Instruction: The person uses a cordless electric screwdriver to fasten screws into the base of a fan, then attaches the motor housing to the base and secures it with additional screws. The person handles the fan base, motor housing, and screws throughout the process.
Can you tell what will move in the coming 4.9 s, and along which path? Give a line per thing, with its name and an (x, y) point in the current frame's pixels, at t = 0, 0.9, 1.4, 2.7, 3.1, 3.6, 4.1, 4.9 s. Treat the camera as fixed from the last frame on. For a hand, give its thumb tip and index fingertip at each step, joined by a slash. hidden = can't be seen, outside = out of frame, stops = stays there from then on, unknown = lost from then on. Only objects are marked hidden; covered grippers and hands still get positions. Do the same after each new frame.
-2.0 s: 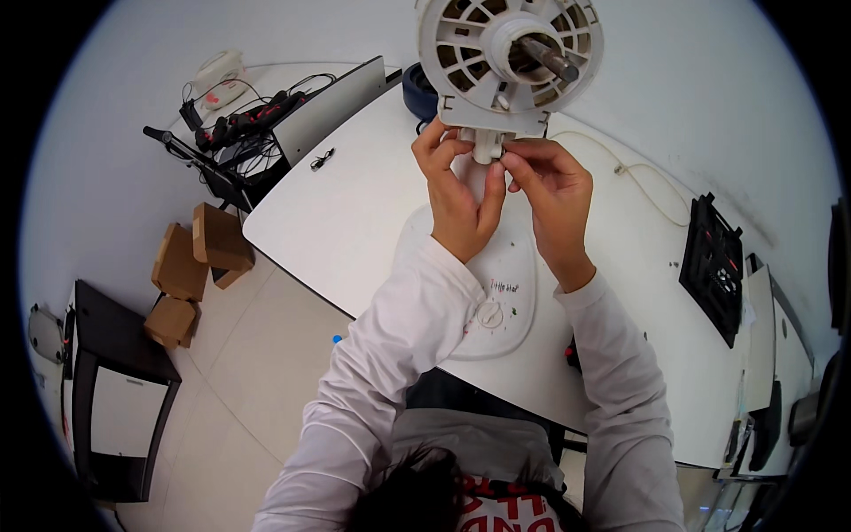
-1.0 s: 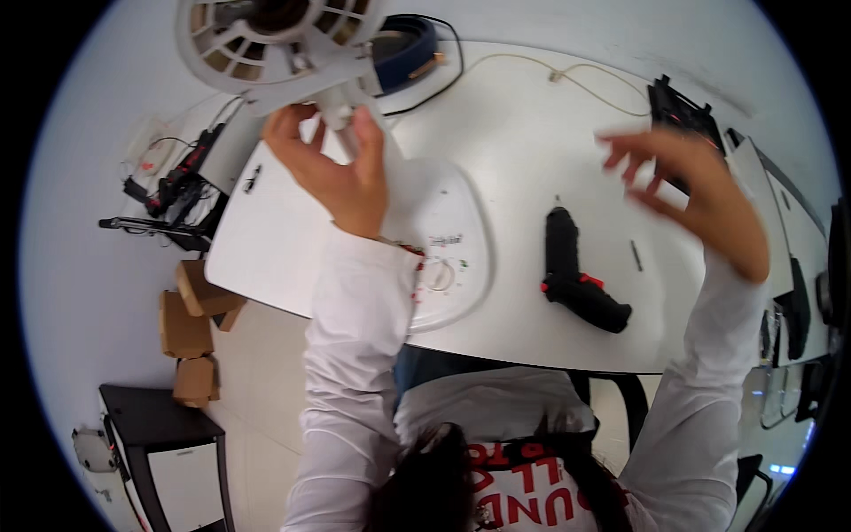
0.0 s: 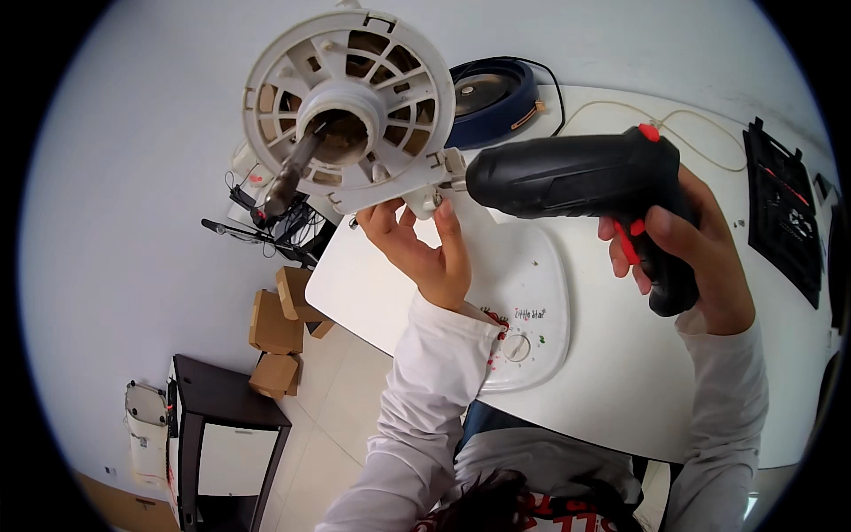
black and red cordless screwdriver: (605, 184) (591, 195) (587, 193) (578, 182) (576, 172) (579, 172) (585, 170) (621, 115)
left hand: (442, 201)/(385, 191) (437, 205)/(384, 190) (450, 202)/(380, 191) (426, 211)/(369, 183) (424, 214)/(379, 183) (443, 205)/(379, 182) (449, 201)/(380, 180) (439, 209)/(378, 187)
right hand: (651, 214)/(608, 166) (640, 219)/(599, 188) (641, 190)/(595, 194) (639, 177)/(592, 177) (636, 147)/(589, 156) (636, 148)/(588, 158) (651, 140)/(593, 155) (676, 114)/(623, 104)

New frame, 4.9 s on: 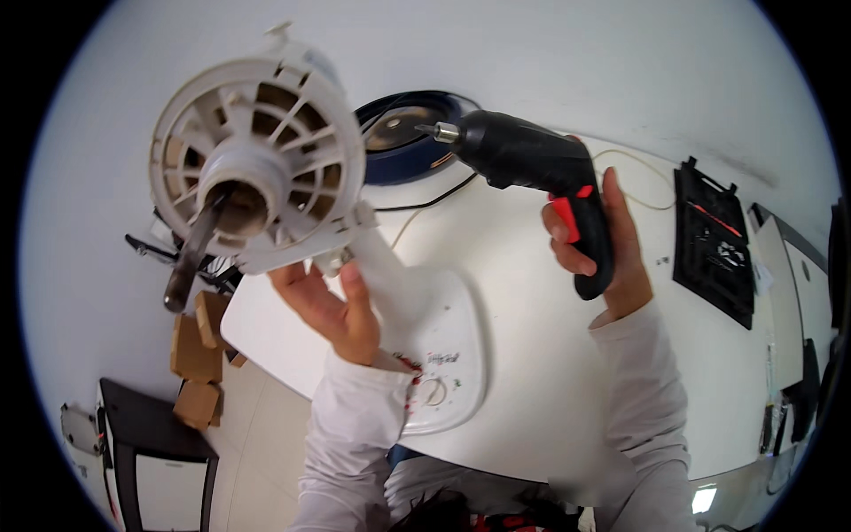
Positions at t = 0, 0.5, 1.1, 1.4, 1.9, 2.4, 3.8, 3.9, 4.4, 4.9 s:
white desk fan without blades: (356, 242) (362, 237) (348, 252) (345, 253) (344, 253) (345, 253) (343, 254) stops
black and red cordless screwdriver: (548, 168) (564, 153) (523, 215) stops
small metal screw: (344, 257) (347, 255) (363, 249) stops
left hand: (348, 262)/(288, 235) (352, 263)/(283, 234) (366, 261)/(303, 227) (367, 260)/(304, 231) (359, 259)/(293, 228) (368, 259)/(305, 226) (372, 267)/(301, 228) (370, 268)/(300, 228) (366, 268)/(299, 228) (330, 269)/(309, 244)
right hand: (607, 165)/(552, 154) (612, 169)/(569, 176) (552, 236)/(515, 205) (555, 235)/(512, 213) (553, 229)/(509, 212) (545, 231)/(506, 210) (570, 233)/(513, 249) (570, 234)/(514, 249) (565, 225)/(512, 251) (558, 223)/(510, 246)

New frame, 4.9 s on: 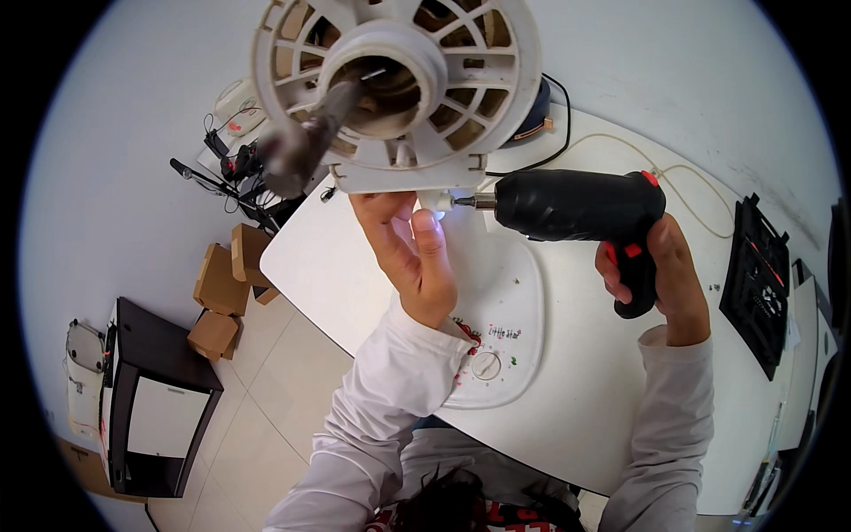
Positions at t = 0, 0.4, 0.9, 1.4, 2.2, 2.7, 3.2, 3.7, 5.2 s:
white desk fan without blades: (433, 199) (433, 199) (437, 198) (440, 200) (452, 193) (438, 180) (443, 184) (468, 206) (455, 203)
black and red cordless screwdriver: (600, 213) (600, 212) (600, 211) (608, 219) (695, 364) (621, 361) (611, 349) (615, 361) (615, 361)
small metal screw: (711, 287) (711, 287) (711, 287) (711, 287) (711, 287) (711, 287) (711, 287) (711, 287) (696, 295)
left hand: (425, 212)/(403, 181) (429, 212)/(406, 185) (430, 210)/(408, 186) (429, 216)/(399, 177) (366, 197)/(354, 138) (265, 124)/(289, 88) (248, 142)/(260, 96) (297, 141)/(268, 91) (457, 245)/(413, 148)
right hand: (662, 219)/(602, 232) (669, 220)/(597, 227) (669, 221)/(598, 225) (680, 241)/(610, 218) (677, 393)/(713, 358) (611, 398)/(640, 353) (594, 392)/(629, 347) (716, 305)/(723, 297) (697, 297)/(700, 293)

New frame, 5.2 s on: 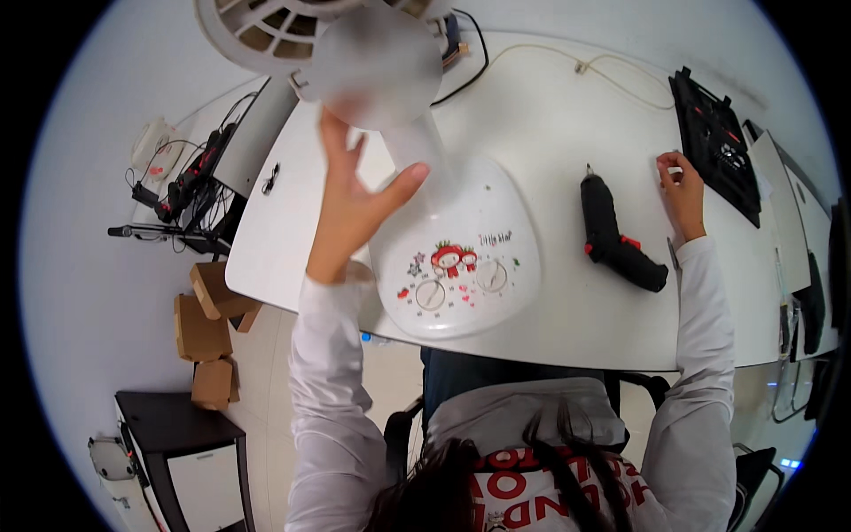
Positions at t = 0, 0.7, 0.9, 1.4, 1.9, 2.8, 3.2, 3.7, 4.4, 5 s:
white desk fan without blades: (403, 126) (409, 73) (429, 125) (420, 211) (292, 240) (338, 91) (426, 107) (450, 120) (434, 124) (426, 124)
left hand: (419, 164)/(344, 91) (386, 83)/(397, 78) (353, 81)/(380, 89) (312, 99)/(352, 100) (277, 125)/(320, 120) (395, 93)/(383, 86) (460, 117)/(429, 94) (483, 125)/(448, 100) (324, 112)/(231, 50) outside
right hand: (661, 166)/(662, 162) (657, 170)/(658, 165) (657, 170)/(658, 163) (655, 172)/(657, 165) (656, 175)/(657, 170) (661, 171)/(662, 168) (677, 160)/(678, 154) (713, 173)/(713, 161) (635, 3)/outside (573, 8)/outside

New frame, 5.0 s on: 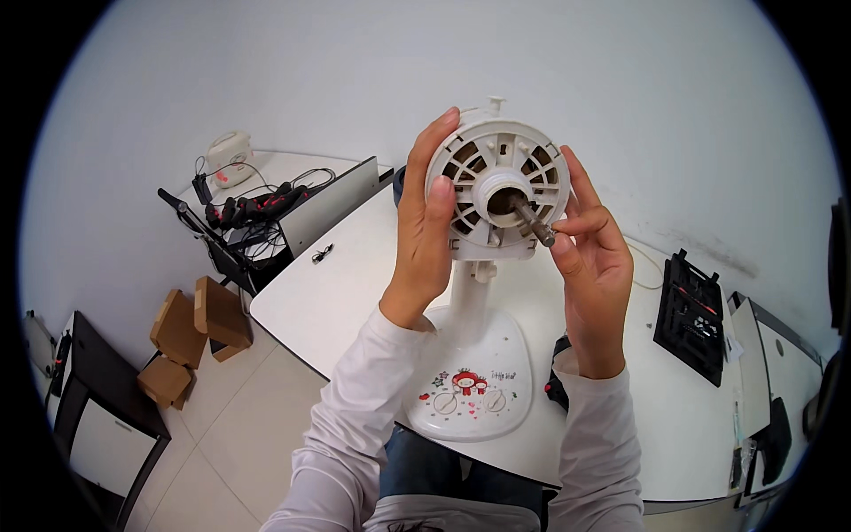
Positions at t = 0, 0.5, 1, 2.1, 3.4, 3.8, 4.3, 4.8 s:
small metal screw: (553, 229) (546, 227) (545, 227) (511, 146) stops
right hand: (554, 236)/(562, 233) (547, 235)/(554, 232) (546, 235)/(552, 229) (533, 151)/(530, 138) (519, 138)/(524, 100) (508, 140)/(498, 107) (510, 136)/(498, 112) (513, 145)/(494, 113)

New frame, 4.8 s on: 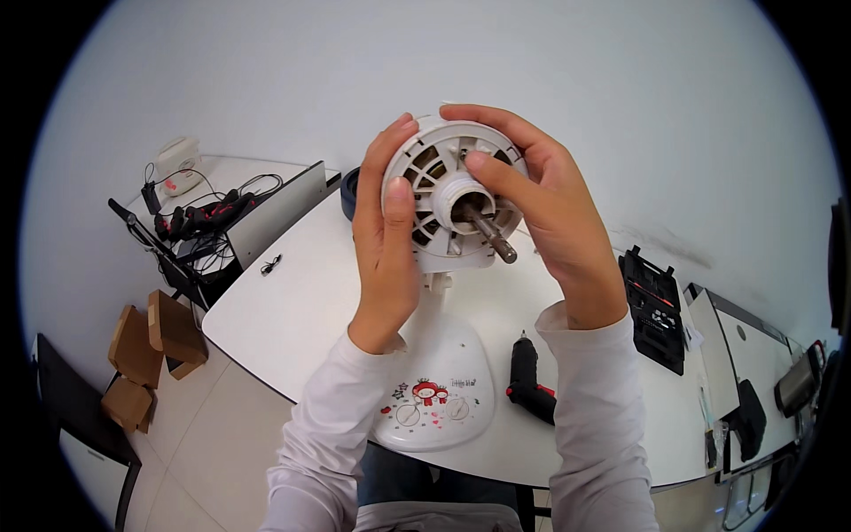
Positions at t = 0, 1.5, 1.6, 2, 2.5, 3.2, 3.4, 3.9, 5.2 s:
black and red cordless screwdriver: (525, 382) (525, 382) (525, 382) (525, 382) (523, 376) (594, 248) (597, 243) (590, 240) (578, 223)
left hand: (396, 176)/(412, 129) (457, 153)/(448, 114) (457, 153)/(449, 115) (454, 150)/(451, 118) (450, 153)/(450, 122) (451, 156)/(455, 121) stops
right hand: (472, 155)/(451, 120) (494, 129)/(470, 103) (501, 126)/(474, 103) (574, 303)/(567, 252) (531, 408)/(541, 364) (615, 311)/(612, 250) (611, 302)/(613, 244) (610, 299)/(607, 242) (615, 284)/(630, 213)

